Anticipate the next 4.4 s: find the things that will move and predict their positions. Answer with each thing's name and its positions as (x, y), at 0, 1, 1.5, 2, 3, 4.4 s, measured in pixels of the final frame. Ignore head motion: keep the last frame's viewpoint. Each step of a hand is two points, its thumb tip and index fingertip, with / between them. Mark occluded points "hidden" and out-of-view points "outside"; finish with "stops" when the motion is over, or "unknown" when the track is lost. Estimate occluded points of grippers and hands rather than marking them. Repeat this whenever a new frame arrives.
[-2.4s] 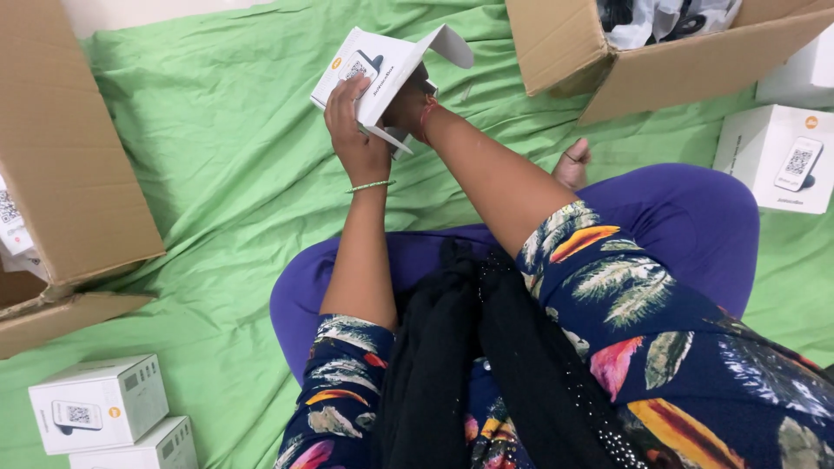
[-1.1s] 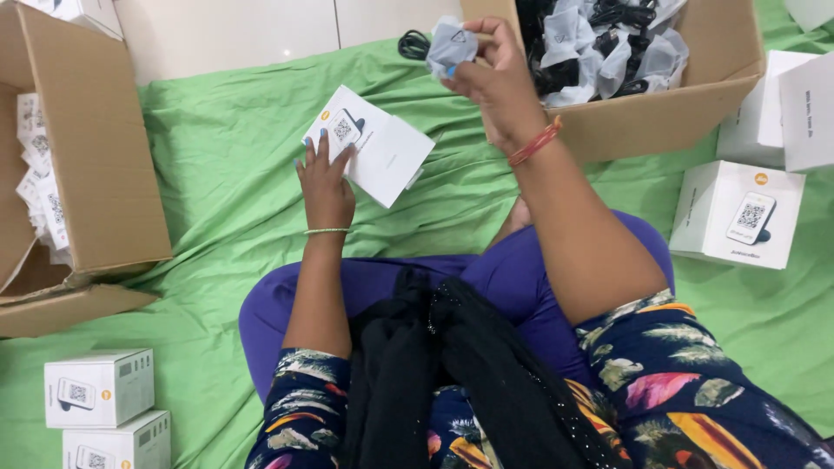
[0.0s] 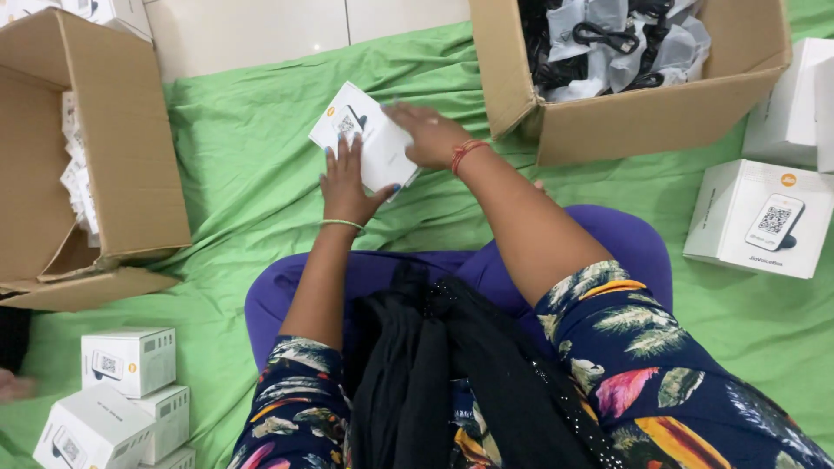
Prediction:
white product box with QR device picture: (365, 141) (356, 127) (349, 126) (350, 126) (350, 126) (362, 141)
left hand: (396, 190)/(358, 135) (331, 161)/(331, 141) (333, 157)/(329, 139) (331, 153)/(329, 140) (334, 153)/(331, 140) (358, 167)/(319, 137)
right hand: (417, 145)/(389, 97) (389, 90)/(405, 118) (380, 95)/(399, 121) (381, 99)/(414, 129) (385, 96)/(412, 125) (377, 123)/(389, 95)

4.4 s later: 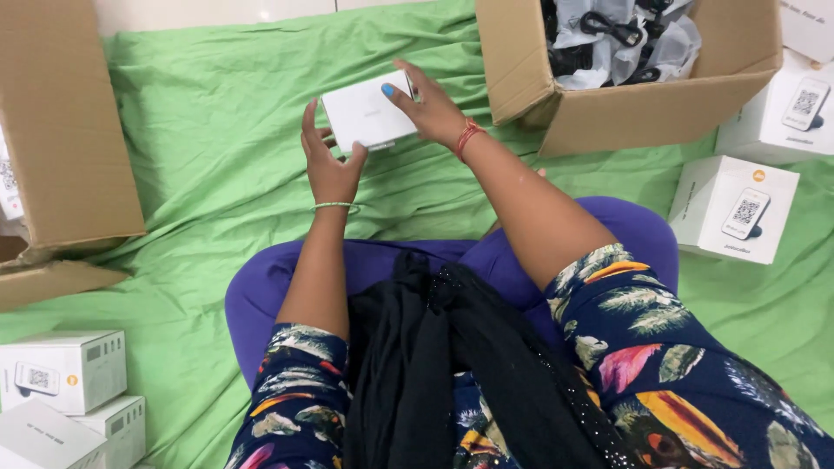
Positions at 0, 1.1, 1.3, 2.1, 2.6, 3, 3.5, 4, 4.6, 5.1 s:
white product box with QR device picture: (370, 112) outside outside outside stops
white product box with QR device picture: (47, 442) (47, 442) (47, 442) (47, 442) (47, 442) outside (55, 453) (22, 361) (352, 99) (345, 109)
left hand: (356, 141)/(312, 103) outside outside outside (181, 165)/(161, 145) (67, 412)/outside (122, 419)/(39, 462) (148, 332)/(3, 342) (380, 151)/(305, 109) (360, 157)/(319, 102)
right hand: (386, 93)/(397, 61) outside outside outside (156, 183)/(147, 161) (80, 418)/(71, 391) (127, 413)/(120, 384) (107, 291)/(111, 232) (411, 96)/(446, 74) (418, 105)/(405, 110)

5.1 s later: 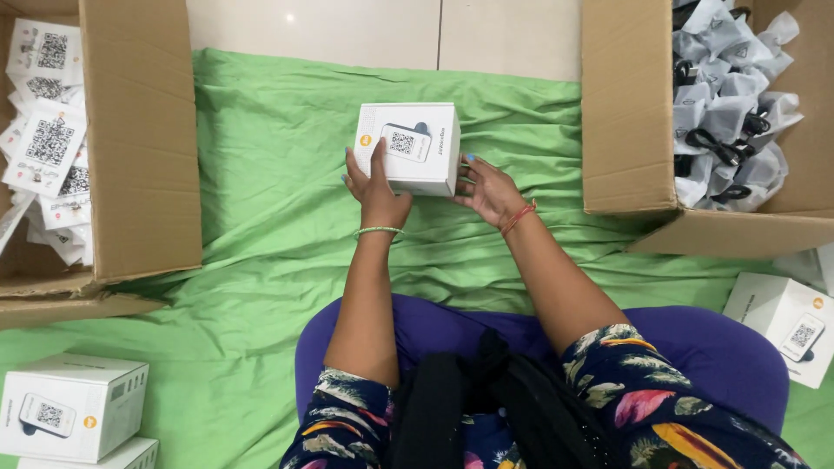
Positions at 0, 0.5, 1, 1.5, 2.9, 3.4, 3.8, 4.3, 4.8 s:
white product box with QR device picture: (407, 149) (404, 153) (414, 156) (421, 153) (433, 147) (427, 148) (428, 149) (429, 148) (454, 155)
left hand: (406, 194)/(381, 137) (431, 216)/(403, 145) (435, 208)/(424, 151) (423, 175)/(425, 155) (427, 173)/(423, 140) (431, 177)/(422, 141) (429, 173)/(420, 139) (428, 170)/(421, 137) (434, 204)/(440, 142)
right hand: (471, 156)/(454, 157) (460, 180)/(456, 185) (478, 160)/(462, 164) (459, 201)/(436, 186) (413, 175)/(411, 149) (415, 167)/(411, 140) (417, 165)/(416, 147) (431, 179)/(449, 146) (604, 184)/(600, 178)

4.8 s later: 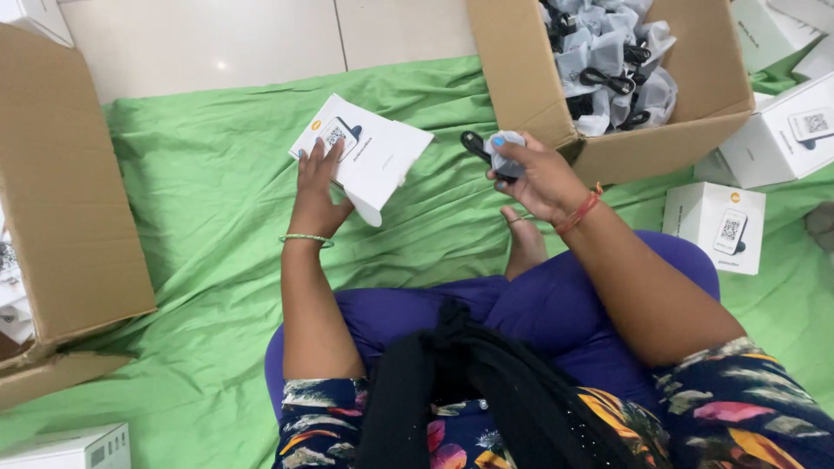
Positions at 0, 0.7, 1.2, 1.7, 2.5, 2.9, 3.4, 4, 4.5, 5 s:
white product box with QR device picture: (358, 154) (356, 172) (367, 166) (351, 171) (364, 182) (369, 177) (381, 162) (379, 164) (387, 166) (387, 161)
plastic-wrapped charger with black cable: (499, 152) (566, 67) hidden hidden hidden hidden hidden hidden hidden hidden
left hand: (354, 206)/(339, 144) (560, 75)/(543, 44) (400, 166)/(356, 105) (361, 217)/(343, 161) (369, 227)/(313, 176) (340, 195)/(314, 181) (371, 211)/(340, 159) (360, 191)/(359, 162) (367, 187)/(367, 161) (378, 193)/(378, 166)
right hand: (496, 144)/(494, 140) (571, 58)/(563, 58) (535, 58)/(598, 33) (503, 91)/(538, 52) (405, 206)/(382, 163) (413, 228)/(378, 166) (414, 183)/(399, 171) (422, 191)/(420, 153) (390, 228)/(383, 198) (363, 205)/(360, 180)

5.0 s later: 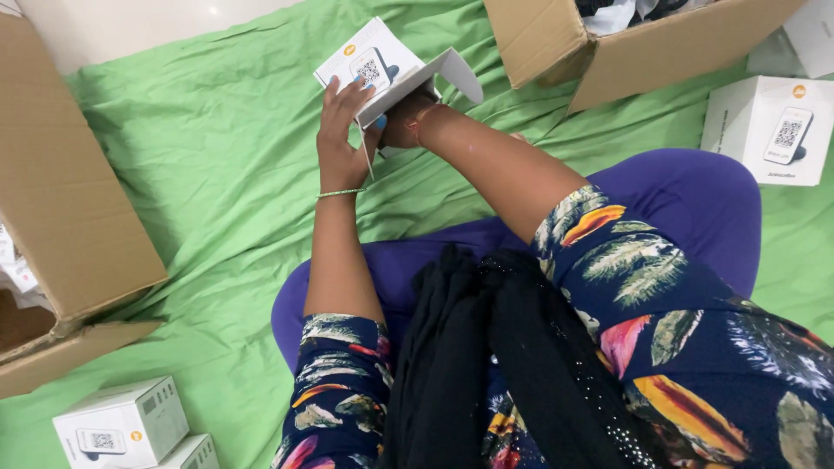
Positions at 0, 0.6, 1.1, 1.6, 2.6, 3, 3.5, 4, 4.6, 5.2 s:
white product box with QR device picture: (380, 81) (376, 79) (375, 83) (367, 51) (362, 72) (366, 75) (370, 73) (373, 83) (365, 95) (379, 53)
left hand: (377, 121)/(371, 88) (388, 141)/(377, 96) (392, 160)/(337, 86) (336, 101)/(318, 65) (318, 94)/(307, 64) (321, 90)/(312, 66) (330, 98)/(324, 75) (352, 106)/(295, 55) (350, 112)/(335, 73) (327, 70)/(318, 46)
right hand: (369, 137)/(364, 109) (425, 155)/(417, 146) (444, 124)/(431, 57) (412, 56)/(413, 52) (410, 30)/(427, 49) (409, 30)/(435, 58) (413, 37)/(446, 65) (420, 49)/(451, 61) (397, 124)/(376, 48) outside

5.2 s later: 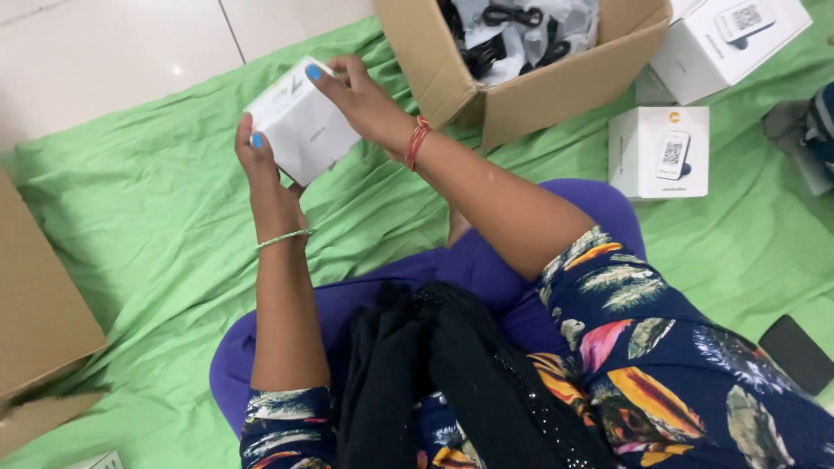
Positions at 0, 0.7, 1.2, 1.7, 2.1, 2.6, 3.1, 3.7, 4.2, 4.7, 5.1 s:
white product box with QR device picture: (304, 121) outside (703, 77) stops
white product box with QR device picture: (91, 461) (91, 461) (91, 461) (91, 461) (91, 461) (54, 466) (83, 441) (146, 388) (225, 240) (340, 151) (334, 153)
left hand: (259, 136)/(252, 115) (718, 16)/outside (411, 48)/outside (111, 304)/(59, 306) (127, 398)/(67, 432) (91, 424)/(28, 451) (87, 415)/outside (185, 355)/(85, 389) (276, 271)/(234, 203) (371, 200)/(346, 149) (372, 206)/(336, 157)
right hand: (315, 75)/(329, 63) (791, 0)/outside (442, 90)/(428, 33) (156, 326)/(118, 311) (152, 408)/(128, 391) (150, 392)/(139, 371) (149, 387)/(150, 369) (142, 336)/(146, 310) (276, 219)/(281, 169) (367, 158)/(387, 138) (388, 151)/(384, 154)

